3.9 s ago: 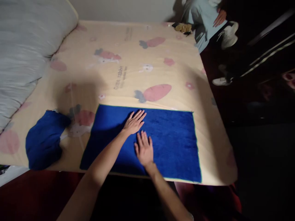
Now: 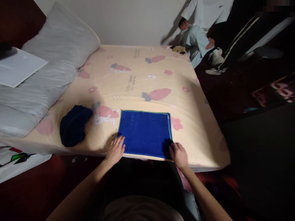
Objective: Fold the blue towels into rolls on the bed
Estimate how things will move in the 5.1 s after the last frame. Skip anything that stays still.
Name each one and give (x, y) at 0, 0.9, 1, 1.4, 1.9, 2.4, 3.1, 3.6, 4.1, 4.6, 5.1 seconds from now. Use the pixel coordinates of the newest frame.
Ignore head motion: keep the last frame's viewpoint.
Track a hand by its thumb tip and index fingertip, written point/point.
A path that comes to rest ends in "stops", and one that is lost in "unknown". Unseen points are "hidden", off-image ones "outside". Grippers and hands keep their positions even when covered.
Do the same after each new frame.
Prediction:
left hand: (123, 144)/(125, 136) (139, 143)/(141, 133) (141, 139)/(142, 130) (131, 135)/(132, 126) (132, 118)/(131, 112) (144, 132)/(145, 123) (133, 149)/(137, 139) (121, 153)/(126, 145) (113, 151)/(118, 148) (115, 144)/(114, 146) (115, 144)/(115, 146)
right hand: (169, 146)/(168, 146) (148, 142)/(146, 133) (145, 140)/(145, 131) (161, 136)/(163, 127) (155, 122)/(157, 115) (147, 133)/(147, 124) (154, 149)/(154, 139) (168, 159)/(165, 151) (174, 159)/(170, 154) (174, 149)/(174, 147) (118, 156)/(117, 145)

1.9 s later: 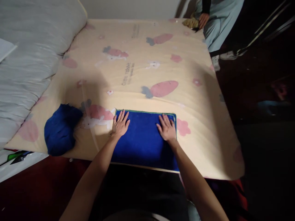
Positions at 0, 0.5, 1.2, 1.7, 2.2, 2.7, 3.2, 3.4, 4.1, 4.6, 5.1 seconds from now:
dark blue towel with green trim: (144, 139) (144, 139) (144, 139) (144, 139) (144, 140) (144, 136) (145, 135) (145, 136) (144, 137) (144, 135) (145, 133)
left hand: (130, 120)/(129, 112) (143, 138)/(146, 128) (131, 158)/(135, 148) (117, 162)/(123, 154) (107, 160)/(113, 157) (110, 151)/(110, 154) (110, 152)/(110, 153) (109, 152)/(111, 149) (118, 159)/(126, 153) (111, 150)/(116, 149) (116, 146)/(120, 143)
right hand: (157, 125)/(159, 116) (147, 139)/(147, 129) (155, 159)/(156, 150) (171, 170)/(168, 162) (178, 170)/(174, 164) (178, 158)/(178, 155) (114, 166)/(112, 154) (139, 165)/(137, 156) (180, 168)/(174, 159) (178, 157)/(175, 154) (159, 157)/(155, 148)

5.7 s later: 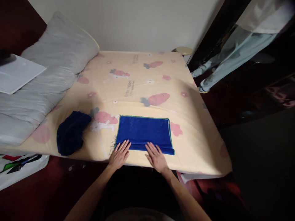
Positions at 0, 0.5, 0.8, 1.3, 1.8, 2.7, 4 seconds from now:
left hand: (129, 153)/(132, 143) (142, 156)/(144, 146) (124, 148)/(128, 139) (122, 152)/(128, 146) (129, 141)/(132, 139) (140, 142)/(143, 133) (118, 148)/(124, 145)
right hand: (148, 155)/(146, 146) (151, 155)/(150, 146) (162, 153)/(163, 143) (170, 157)/(163, 150) (164, 143)/(161, 140) (147, 142)/(146, 134) (168, 153)/(163, 149)

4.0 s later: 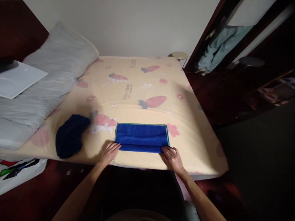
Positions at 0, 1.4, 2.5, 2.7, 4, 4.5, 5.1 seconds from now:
left hand: (116, 149)/(122, 146) (134, 141)/(135, 133) (125, 151)/(130, 144) (125, 149)/(130, 143) (133, 142)/(133, 135) (120, 153)/(125, 145) (121, 142)/(124, 139)
right hand: (165, 153)/(160, 149) (151, 141)/(151, 134) (163, 154)/(158, 146) (162, 151)/(157, 144) (147, 144)/(147, 136) (171, 154)/(167, 146) (166, 143)/(163, 141)

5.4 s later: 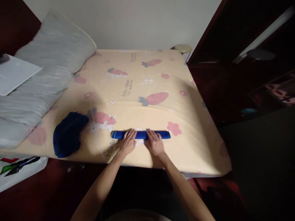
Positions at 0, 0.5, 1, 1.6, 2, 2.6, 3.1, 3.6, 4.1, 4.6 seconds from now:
dark blue towel with green trim: (141, 134) (141, 135) (141, 135) (142, 135) (150, 138) (172, 154) (259, 158) (279, 88) (207, 139) (209, 142)
left hand: (134, 139)/(137, 132) (121, 140)/(120, 130) (140, 138)/(142, 129) (115, 138)/(121, 131) (136, 143)/(139, 137) (148, 160)/(148, 150) (146, 159)/(148, 150) (145, 158)/(147, 151) (133, 153)/(136, 148) (73, 145)/(63, 143)
right hand: (149, 140)/(147, 131) (164, 141)/(165, 131) (143, 139)/(141, 129) (167, 136)/(162, 131) (172, 143)/(164, 138) (212, 177)/(207, 173) outside outside (218, 164)/(215, 158) (218, 172)/(216, 166)

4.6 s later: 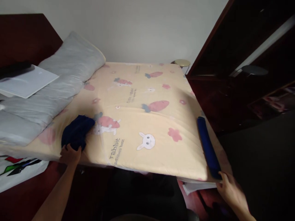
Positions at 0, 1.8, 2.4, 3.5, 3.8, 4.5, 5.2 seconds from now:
lighter blue towel: (77, 133) (113, 135) (141, 161) (158, 154) (157, 161) (150, 164) (151, 118)
left hand: (80, 144)/(70, 143) (101, 129)/(98, 128) (141, 146)/(138, 146) (123, 144)/(115, 145) (112, 153)/(112, 151) unknown
right hand: (218, 179)/(216, 173) (181, 161)/(177, 157) (153, 167)/(152, 166) (195, 152)/(198, 154) (210, 161)/(212, 160) (200, 163)/(203, 164) (226, 114)/(230, 116)

